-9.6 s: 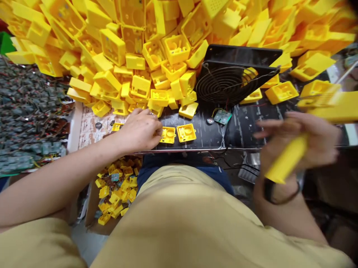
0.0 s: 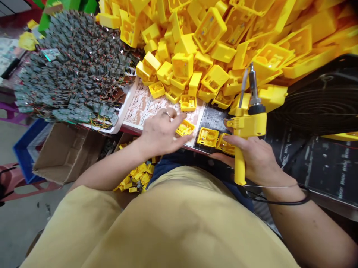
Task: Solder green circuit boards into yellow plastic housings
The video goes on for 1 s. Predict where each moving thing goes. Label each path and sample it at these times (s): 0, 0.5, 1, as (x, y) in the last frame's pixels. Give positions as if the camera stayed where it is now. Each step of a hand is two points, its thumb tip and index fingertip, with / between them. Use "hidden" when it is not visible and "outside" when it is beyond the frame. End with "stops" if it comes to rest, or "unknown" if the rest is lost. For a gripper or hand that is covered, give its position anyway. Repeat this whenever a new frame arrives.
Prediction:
yellow plastic housing: (208, 137) (219, 138) (219, 140)
yellow plastic housing: (227, 144) (236, 146) (234, 148)
yellow plastic housing: (185, 129) (198, 132) (198, 132)
yellow plastic housing: (189, 103) (189, 103) (190, 110)
left hand: (190, 132)/(182, 115) (194, 114)/(185, 109) (167, 122)/(174, 117)
right hand: (212, 153)/(221, 139) (224, 150)/(227, 141) (221, 150)/(225, 139)

